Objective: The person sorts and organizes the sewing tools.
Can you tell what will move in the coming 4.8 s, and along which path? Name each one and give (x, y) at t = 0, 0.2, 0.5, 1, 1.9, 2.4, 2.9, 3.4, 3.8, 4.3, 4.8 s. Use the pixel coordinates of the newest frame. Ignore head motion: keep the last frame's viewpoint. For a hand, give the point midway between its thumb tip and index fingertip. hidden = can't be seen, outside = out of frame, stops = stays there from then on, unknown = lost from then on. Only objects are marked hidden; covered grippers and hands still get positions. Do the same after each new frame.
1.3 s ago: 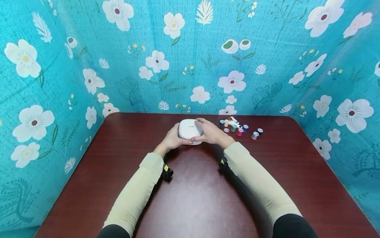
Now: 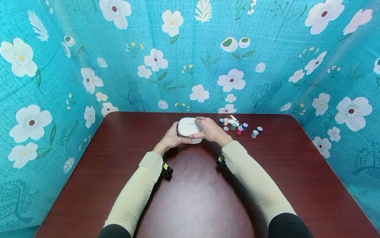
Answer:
right hand: (195, 129) (195, 129) (195, 129) (195, 128) (196, 126) (196, 125) (196, 126) (196, 123) (199, 118) (200, 114) (201, 112)

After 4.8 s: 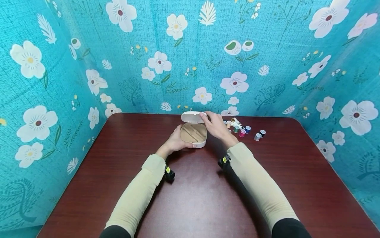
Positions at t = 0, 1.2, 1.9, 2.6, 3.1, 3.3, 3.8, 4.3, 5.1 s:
right hand: (203, 114) (210, 110) (209, 117) (202, 125) (200, 130) (199, 132) (197, 134) stops

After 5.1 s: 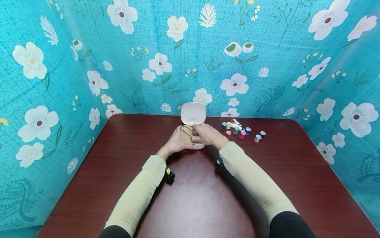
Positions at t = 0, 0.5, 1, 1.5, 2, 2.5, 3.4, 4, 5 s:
tan grooved insert tray: (192, 134) (192, 134) (192, 134) (194, 133) (197, 133) (199, 133) (205, 134) (208, 135) (214, 136)
right hand: (196, 135) (196, 135) (197, 135) (200, 134) (202, 134) (205, 134) (209, 135) (213, 136) (218, 137)

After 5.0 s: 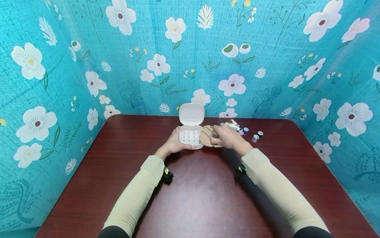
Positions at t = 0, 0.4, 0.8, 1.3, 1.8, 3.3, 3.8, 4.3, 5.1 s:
tan grooved insert tray: (212, 136) (212, 139) (212, 144) (213, 150) (214, 155) (215, 165) stops
right hand: (216, 137) (216, 140) (216, 146) (217, 152) (218, 156) (218, 166) (218, 166) (218, 161) (227, 147)

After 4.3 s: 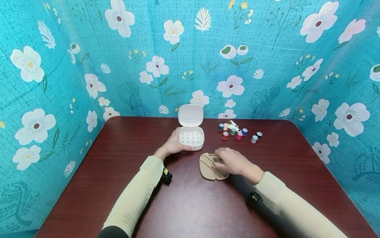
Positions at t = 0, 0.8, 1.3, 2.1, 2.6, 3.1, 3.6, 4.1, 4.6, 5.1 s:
red thread spool: (225, 136) (225, 136) (225, 136) (225, 136) (223, 135) (222, 135) (221, 135) (219, 135) (215, 134) (212, 133)
right hand: (217, 162) (226, 148) (229, 140) (228, 133) (226, 132) (225, 134) (225, 133) (223, 132) (219, 131) (216, 130)

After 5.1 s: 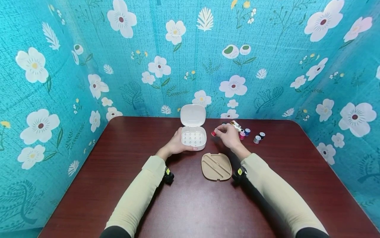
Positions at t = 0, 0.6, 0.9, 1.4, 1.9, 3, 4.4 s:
red thread spool: (214, 134) (211, 133) (209, 133) (205, 132) (201, 132) (193, 131) (187, 132)
right hand: (219, 130) (215, 129) (213, 129) (209, 129) (204, 129) (195, 128) (190, 130)

